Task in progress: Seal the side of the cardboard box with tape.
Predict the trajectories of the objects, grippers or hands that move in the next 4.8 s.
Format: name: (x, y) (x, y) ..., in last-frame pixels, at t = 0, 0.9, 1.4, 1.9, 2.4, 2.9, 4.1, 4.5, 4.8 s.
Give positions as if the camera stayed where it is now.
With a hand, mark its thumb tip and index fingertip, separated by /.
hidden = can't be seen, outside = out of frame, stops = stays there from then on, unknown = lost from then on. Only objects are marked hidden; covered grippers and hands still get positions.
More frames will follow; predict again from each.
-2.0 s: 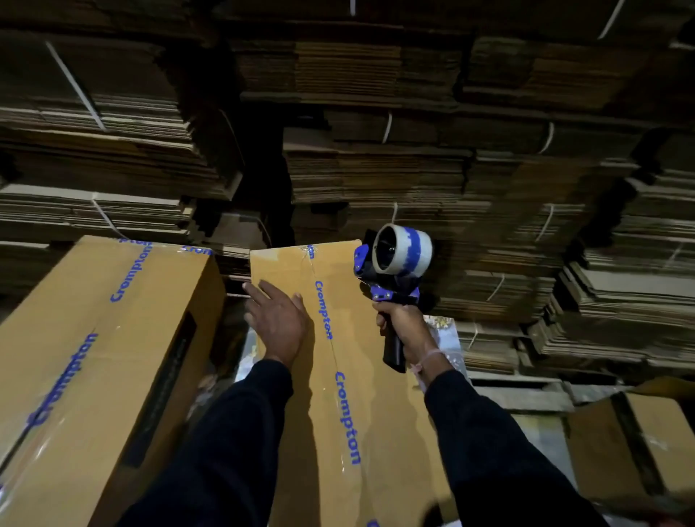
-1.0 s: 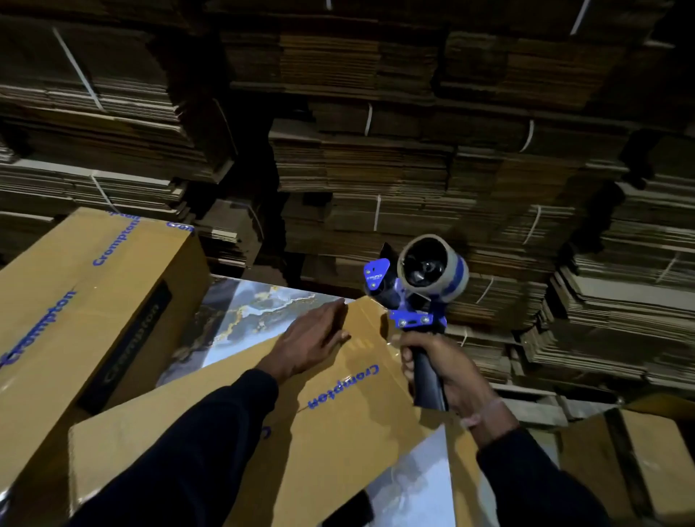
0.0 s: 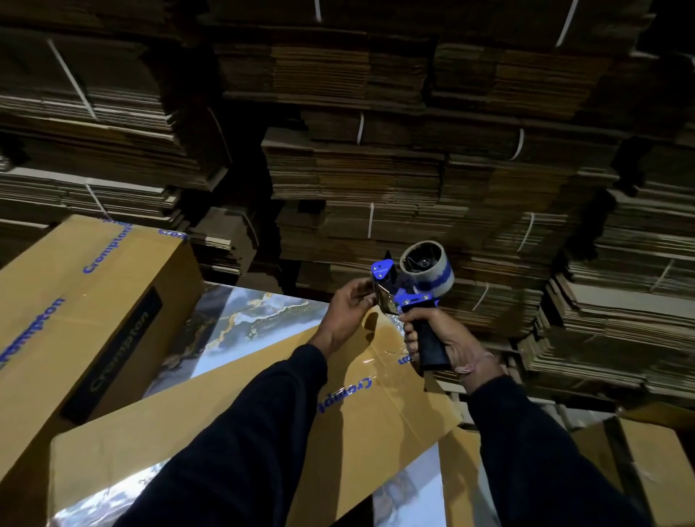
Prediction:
blue and black tape dispenser: (415, 291) (416, 287) (416, 282) (416, 284) (417, 290) (414, 282) (412, 281) (418, 277) (415, 287)
left hand: (372, 300)/(375, 284) (371, 288)/(368, 276) (371, 286)/(373, 282) (364, 302)/(369, 296) (367, 299)/(372, 287) (376, 286)/(388, 271) (367, 264)/(377, 270) (366, 278)/(371, 272) (354, 301)/(369, 292)
right hand: (398, 322)/(407, 327) (395, 315)/(403, 319) (397, 310)/(406, 314) (402, 312)/(406, 315) (399, 320)/(407, 323) (395, 305)/(400, 307) (390, 305)/(395, 309) (395, 302)/(400, 304) (398, 316)/(400, 317)

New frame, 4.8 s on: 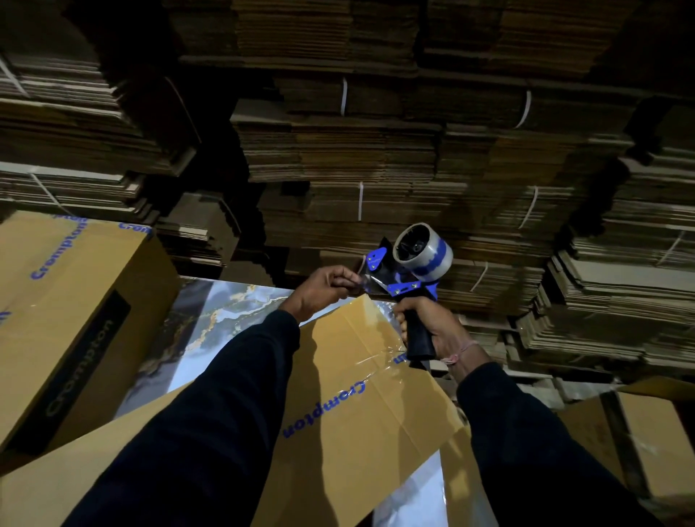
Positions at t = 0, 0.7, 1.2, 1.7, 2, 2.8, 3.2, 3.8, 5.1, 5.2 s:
blue and black tape dispenser: (410, 279) (404, 286) (402, 285) (401, 286) (400, 288) (408, 303) (418, 316) (435, 338) (444, 362) (442, 363)
long narrow Crompton cardboard box: (245, 443) (245, 443) (245, 443) (245, 445) (247, 450) (235, 456) (236, 455) (245, 458) (243, 448) (242, 448)
left hand: (344, 295)/(359, 284) (339, 300)/(351, 296) (334, 307)/(337, 316) (374, 314)/(370, 297) (361, 303)/(360, 304) (360, 304)/(357, 308) (360, 304)/(356, 307) (367, 307)/(361, 308) (371, 325)/(365, 311) (364, 331)/(362, 309)
right hand: (393, 311)/(395, 313) (388, 318)/(395, 319) (390, 319)/(396, 322) (389, 321)/(392, 323) (389, 324)/(392, 325) (400, 341)/(402, 341) (411, 357)/(411, 357) (432, 383)/(431, 384) (443, 397)/(444, 424) (444, 397)/(445, 428)

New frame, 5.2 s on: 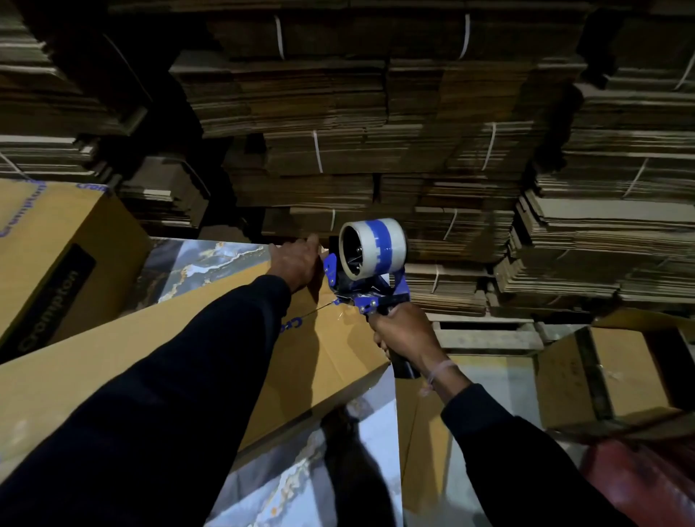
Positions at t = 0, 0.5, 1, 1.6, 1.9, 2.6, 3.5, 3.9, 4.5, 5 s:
blue and black tape dispenser: (371, 284) (376, 295) (373, 304) (349, 273) (348, 276) (376, 305) (396, 312) (415, 350) (404, 359) (390, 348)
long narrow Crompton cardboard box: (190, 364) (198, 372) (192, 361) (177, 357) (179, 357) (178, 362) (172, 371) (171, 370) stops
left hand: (312, 267)/(311, 248) (322, 261)/(311, 244) (326, 243)/(301, 239) (309, 258)/(317, 232) (314, 260)/(315, 232) (322, 246)/(315, 245) (336, 271)/(332, 281) (339, 273)/(335, 281) (339, 275)/(335, 284) (344, 288)/(344, 292)
right hand: (373, 313)/(374, 339) (378, 330)/(388, 352) (376, 343)/(389, 365) (344, 304)/(353, 318) (347, 305)/(357, 327) (382, 348)/(387, 359) (401, 358)/(407, 365) (413, 394)/(422, 403) (395, 402)/(405, 412) (378, 386)/(387, 391)

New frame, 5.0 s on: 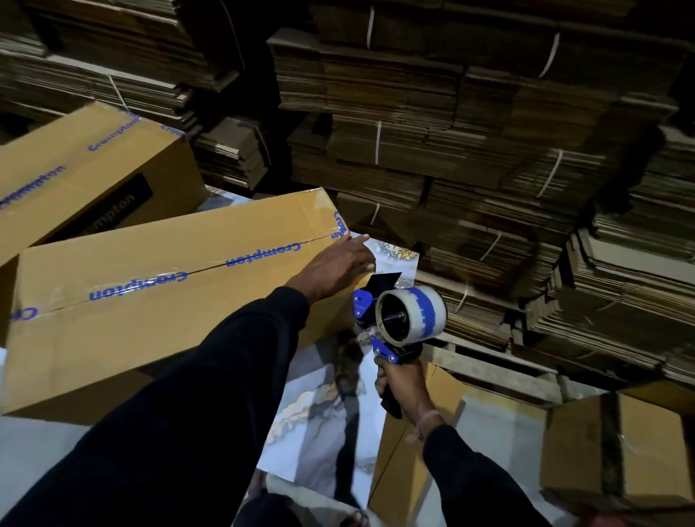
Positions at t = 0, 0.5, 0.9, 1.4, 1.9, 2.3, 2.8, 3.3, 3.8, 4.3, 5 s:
blue and black tape dispenser: (399, 332) (397, 326) (393, 314) (402, 332) (425, 327) (436, 311) (431, 250) (387, 219) (385, 219) (373, 223) (341, 225)
long narrow Crompton cardboard box: (198, 288) (196, 286) (193, 287) (193, 287) (195, 287) (198, 289) (203, 286) (196, 291) (206, 297) (190, 300) (206, 292)
left hand: (369, 263)/(369, 269) (371, 266)/(369, 270) (367, 261)/(365, 263) (366, 258)/(362, 268) (373, 273)/(367, 270) (372, 279)/(369, 279) (365, 283)/(356, 267) (330, 210)/(327, 214) (314, 185)/(312, 194) (241, 198)/(235, 212) (215, 192)/(209, 217)
right hand: (378, 365)/(385, 371) (380, 348)/(385, 349) (382, 342)/(391, 331) (412, 359)/(415, 355) (403, 354)/(410, 361) (398, 336)/(403, 336) (382, 273)/(385, 284) (341, 243)/(344, 249) (341, 246)/(343, 250) (331, 248)/(329, 256) (303, 254)/(300, 261)

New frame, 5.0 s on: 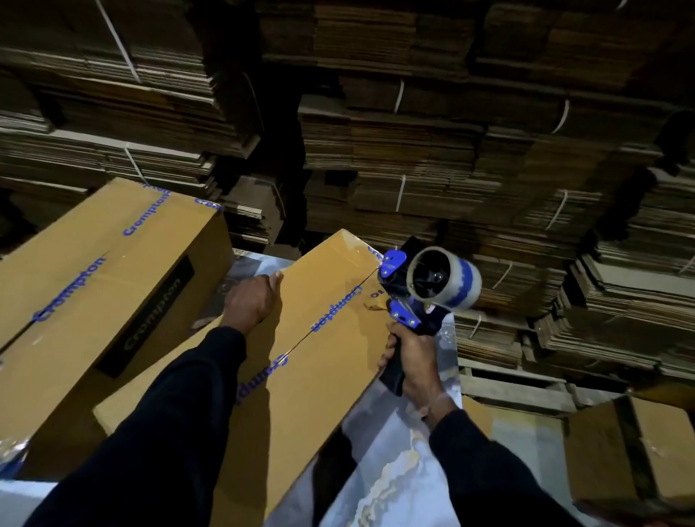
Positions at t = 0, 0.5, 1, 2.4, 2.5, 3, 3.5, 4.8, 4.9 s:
blue and black tape dispenser: (424, 299) (425, 237) (451, 233) (427, 269) (419, 273) (361, 304) (327, 372) (321, 409) (321, 410)
long narrow Crompton cardboard box: (266, 372) (349, 358) (354, 356) (340, 300) stops
left hand: (276, 271)/(264, 294) (307, 290)/(297, 280) (434, 380)/(434, 359) (359, 324)/(353, 281) (345, 324)/(332, 278) (311, 355)/(293, 324) (288, 430)/(269, 424) (291, 471)/(290, 456) (287, 482)/(296, 458)
right hand: (385, 330)/(389, 339) (413, 271)/(418, 274) (425, 265)/(435, 267) (404, 302)/(414, 304) (398, 309)/(407, 310) (361, 352)/(372, 349) (344, 418)/(355, 417) (366, 429)/(387, 436) (366, 427)/(387, 437)

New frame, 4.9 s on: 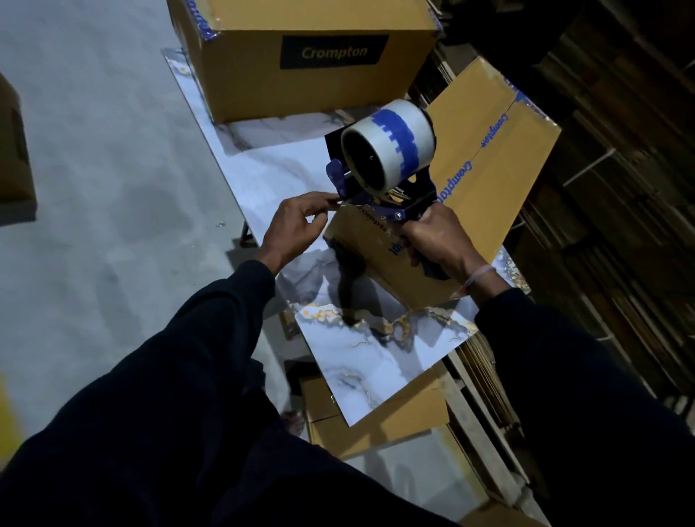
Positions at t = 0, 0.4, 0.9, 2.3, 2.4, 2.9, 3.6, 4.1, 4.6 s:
blue and black tape dispenser: (389, 181) (388, 181) (392, 184) (406, 183) (404, 187) (405, 188) (424, 195) (444, 216) (441, 211)
left hand: (318, 215)/(336, 209) (332, 196)/(340, 173) (345, 212)/(351, 183) (362, 215)/(366, 196) (368, 210)/(367, 192) (358, 206)/(365, 188) (369, 196)/(371, 175) (364, 206)/(384, 182) (388, 207)/(391, 199)
right hand: (401, 230)/(408, 250) (402, 232)/(408, 249) (403, 236)/(410, 252) (430, 232)/(442, 251) (433, 234)/(440, 253) (443, 233)/(441, 247) (466, 240)/(455, 251) (488, 258)/(471, 254) (477, 264)/(463, 230)

